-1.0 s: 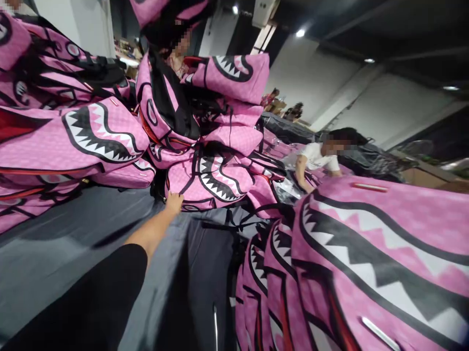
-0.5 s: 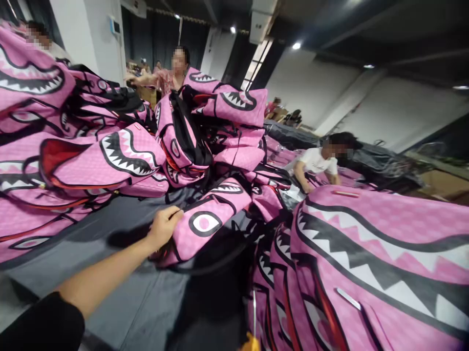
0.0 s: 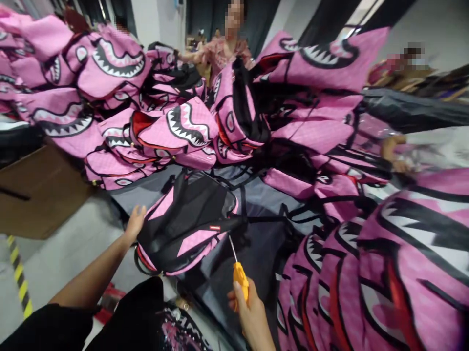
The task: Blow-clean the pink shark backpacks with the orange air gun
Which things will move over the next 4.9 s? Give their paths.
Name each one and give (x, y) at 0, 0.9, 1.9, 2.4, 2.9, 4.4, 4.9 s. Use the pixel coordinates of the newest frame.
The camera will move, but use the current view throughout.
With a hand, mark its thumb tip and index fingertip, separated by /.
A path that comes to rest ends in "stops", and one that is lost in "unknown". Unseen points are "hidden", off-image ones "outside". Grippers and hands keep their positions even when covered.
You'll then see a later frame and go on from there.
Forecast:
pink shark backpack: (218, 199) (174, 215) (179, 213) (183, 215) (184, 210) (182, 209) (188, 209)
orange air gun: (240, 279) (182, 193) (207, 274) (205, 292) (183, 280) (189, 268) (180, 288)
right hand: (237, 278)/(234, 277) (172, 204)/(178, 212) (208, 266)/(213, 290) (200, 292)/(205, 295) (179, 288)/(191, 287) (187, 274)/(196, 266) unknown

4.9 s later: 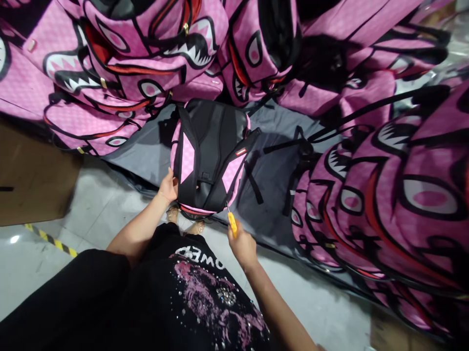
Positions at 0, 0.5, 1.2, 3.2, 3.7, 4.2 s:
pink shark backpack: (210, 158) (217, 160) (214, 165) (274, 176) (248, 172) (246, 172)
orange air gun: (222, 228) (220, 248) (223, 245) hidden (277, 197) (245, 219)
left hand: (170, 167)/(191, 172) (183, 171)/(198, 178) (208, 213)/(220, 195) (290, 187)/(270, 183) (278, 170)/(256, 170) (282, 163)/(260, 167)

